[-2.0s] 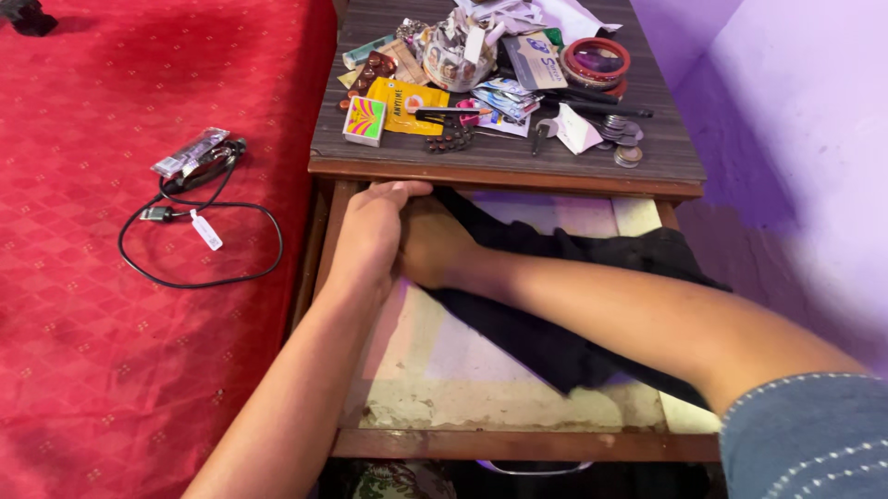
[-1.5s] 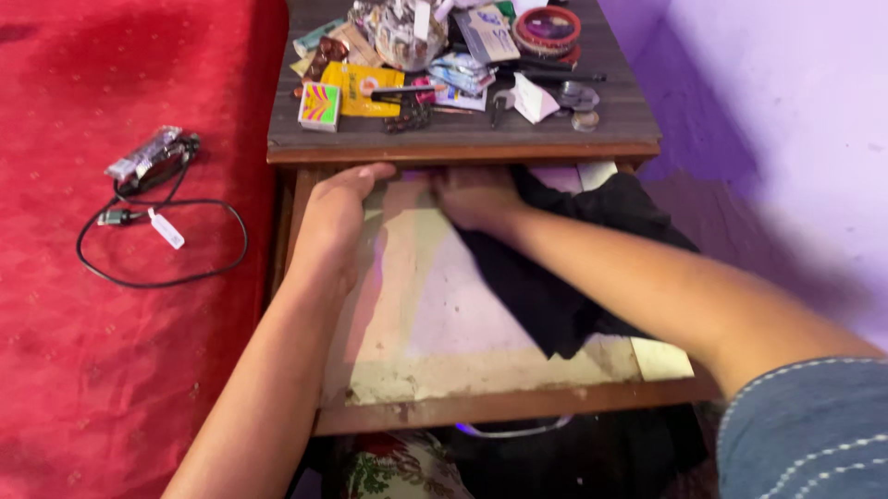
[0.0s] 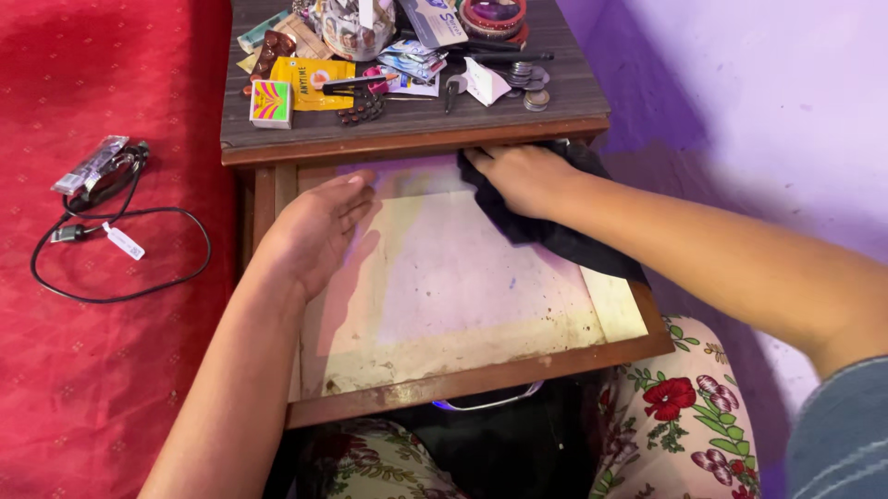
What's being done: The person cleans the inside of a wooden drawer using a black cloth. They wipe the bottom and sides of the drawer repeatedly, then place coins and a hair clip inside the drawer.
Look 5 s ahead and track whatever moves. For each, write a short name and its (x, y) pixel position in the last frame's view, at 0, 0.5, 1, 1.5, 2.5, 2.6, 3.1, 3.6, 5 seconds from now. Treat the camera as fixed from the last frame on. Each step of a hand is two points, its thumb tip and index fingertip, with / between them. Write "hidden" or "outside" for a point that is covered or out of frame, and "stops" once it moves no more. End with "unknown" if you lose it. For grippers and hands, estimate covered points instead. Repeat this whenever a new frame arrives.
black cloth: (548, 229) (513, 297) (547, 271) (559, 331) (414, 366) (398, 370) (400, 333) (654, 222) (704, 139)
left hand: (358, 177)/(375, 176) (359, 177)/(376, 176) (361, 174)/(376, 174) (366, 174)/(380, 172) (364, 170)/(383, 168) (364, 169)/(383, 168) (356, 164)/(379, 164) (452, 215)/(467, 182) outside
right hand: (514, 190)/(468, 147) (545, 315)/(481, 276) (531, 240)/(517, 210) (545, 337)/(543, 301) (363, 389)/(334, 355) (343, 384)/(300, 349) (380, 333)/(351, 294) (719, 207)/(685, 131) (728, 155)/(729, 138)

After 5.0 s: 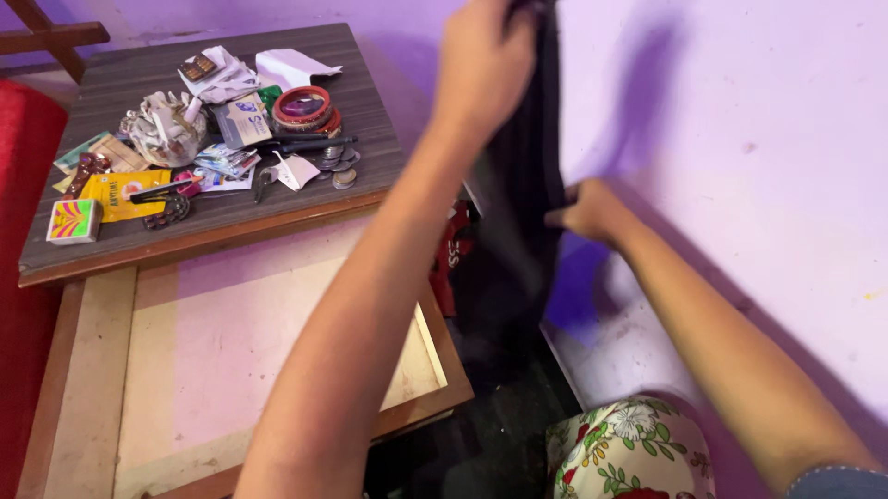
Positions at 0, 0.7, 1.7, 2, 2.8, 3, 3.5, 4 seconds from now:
black cloth: (513, 194) (493, 172) (385, 305) (419, 233) (307, 251) (229, 291) (237, 329) (334, 300)
left hand: (538, 21)/outside outside (213, 326)/(218, 282) (180, 310)/(180, 275) (58, 244)/(112, 253) (54, 244)/(103, 248) (181, 288)/(176, 277) (244, 322)/(218, 275)
right hand: (563, 200)/(565, 184) (539, 211)/(535, 207) (343, 280)/(353, 253) (325, 217)/(359, 200) (167, 304)/(172, 281) (155, 400)/(107, 387) (217, 476)/(190, 480) (427, 382)/(422, 379)

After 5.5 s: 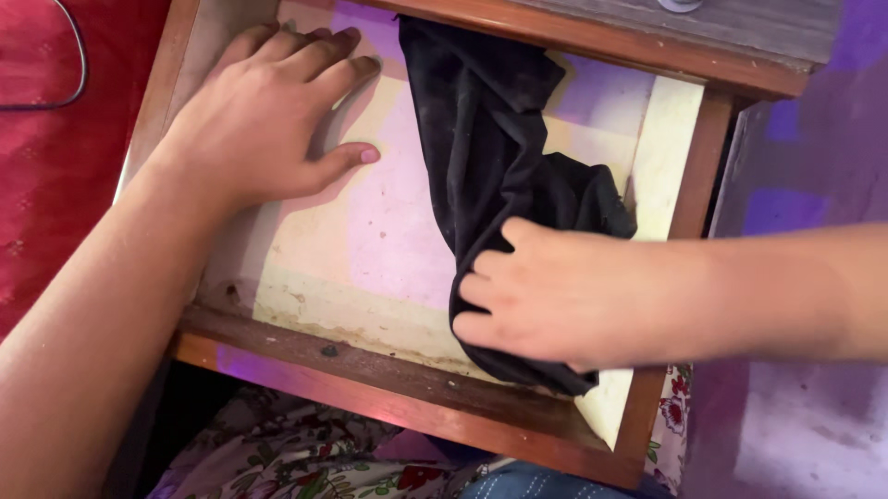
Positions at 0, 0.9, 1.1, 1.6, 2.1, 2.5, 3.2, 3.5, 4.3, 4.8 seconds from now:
black cloth: (506, 180) (447, 195) (440, 198) (378, 164) (364, 145) (366, 139) (494, 210) (445, 199) (430, 133) (547, 178)
left hand: (371, 155)/(363, 54) (362, 147)/(356, 49) (360, 145)/(355, 51) (328, 105)/(341, 62) (332, 98)/(330, 48) (333, 110)/(330, 54) (353, 131)/(342, 46) (346, 127)/(340, 47) (300, 43)/(315, 2) (291, 39)/(295, 10)
right hand: (576, 357)/(496, 315) (509, 383)/(393, 344) (546, 389)/(433, 343) (428, 349)/(312, 306) (322, 334)/(252, 272) (198, 314)/(159, 313) (525, 389)/(518, 375) (497, 371)/(412, 350) (329, 79)/(333, 54) (521, 94)/(540, 55)

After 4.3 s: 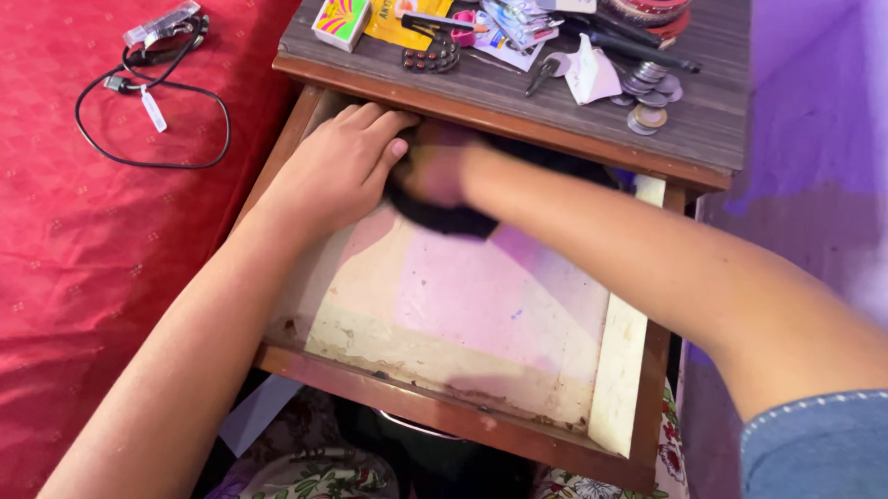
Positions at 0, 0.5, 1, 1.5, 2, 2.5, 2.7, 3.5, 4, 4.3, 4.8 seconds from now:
black cloth: (465, 211) (559, 242) (583, 256) (574, 225) (483, 257) (452, 219) (465, 229) outside (694, 280) (732, 269) hidden
bunch of coins: (648, 94) (648, 94) (648, 94) (648, 94) (648, 94) (648, 94) (648, 94) (648, 94) (648, 94) (648, 94) (677, 99)
left hand: (400, 142)/(409, 120) (395, 140)/(395, 125) (400, 152)/(398, 131) (399, 146)/(395, 128) (382, 118)/(392, 115) (382, 118)/(391, 117) (389, 115)/(394, 117) (500, 354)/(494, 331) (549, 301)/(554, 255) (543, 296)/(553, 252) (530, 262)/(559, 229)
right hand: (393, 171)/(394, 156) (536, 180)/(547, 155) (602, 392)/(596, 381) (600, 327)/(604, 317) (427, 377)/(362, 335) (399, 162)/(408, 165) (407, 135)/(417, 82) outside (717, 330)/(683, 296) (753, 273)/(765, 233) (635, 150)/(682, 82)

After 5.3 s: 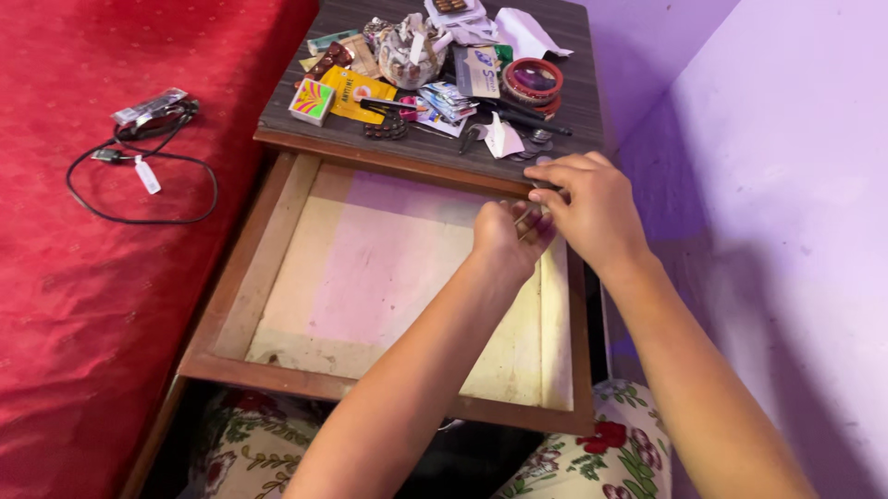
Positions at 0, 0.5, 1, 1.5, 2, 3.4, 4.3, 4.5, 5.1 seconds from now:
bunch of coins: (531, 215) (521, 231) (488, 225) (495, 226) (503, 225) (492, 223) (509, 218) (498, 217) (395, 232)
left hand: (507, 198)/(525, 196) (507, 205)/(525, 199) (476, 208)/(488, 203) (484, 211)/(494, 202) (493, 207)/(504, 202) (483, 211)/(497, 202) (499, 199)/(524, 189) (495, 198)/(506, 193) (431, 223)/(426, 240)
right hand: (533, 198)/(530, 171) (537, 230)/(525, 198) (543, 184)/(545, 172) (542, 160)/(546, 140) (508, 186)/(514, 157) (567, 155)/(548, 123) (543, 230)/(507, 203) (549, 221)/(525, 206) (492, 244)/(469, 240)

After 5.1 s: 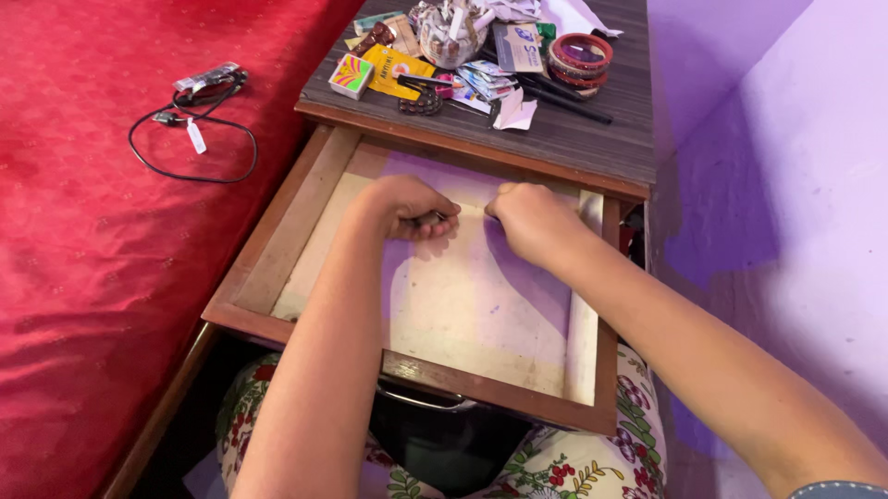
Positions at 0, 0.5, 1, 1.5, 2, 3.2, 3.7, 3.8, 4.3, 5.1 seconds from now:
bunch of coins: (427, 220) (424, 188) (415, 251) (380, 254) (404, 239) (399, 236) (392, 236) (391, 233) (388, 240) (402, 237)
left hand: (457, 204)/(451, 219) (410, 168)/(421, 160) (403, 222)/(413, 211) (400, 236)/(407, 226) (391, 216)/(417, 202) (393, 214)/(417, 202) (401, 218)/(414, 188) (399, 220)/(403, 192) (391, 218)/(400, 192) (400, 216)/(422, 206)
right hand: (513, 222)/(491, 218) (475, 227)/(474, 212) (427, 269)/(411, 256) (416, 275)/(402, 242) (413, 249)/(399, 224) (413, 247)/(395, 219) (402, 244)/(388, 214) (401, 256)/(379, 215) (393, 260)/(388, 240) (410, 221)/(398, 207)

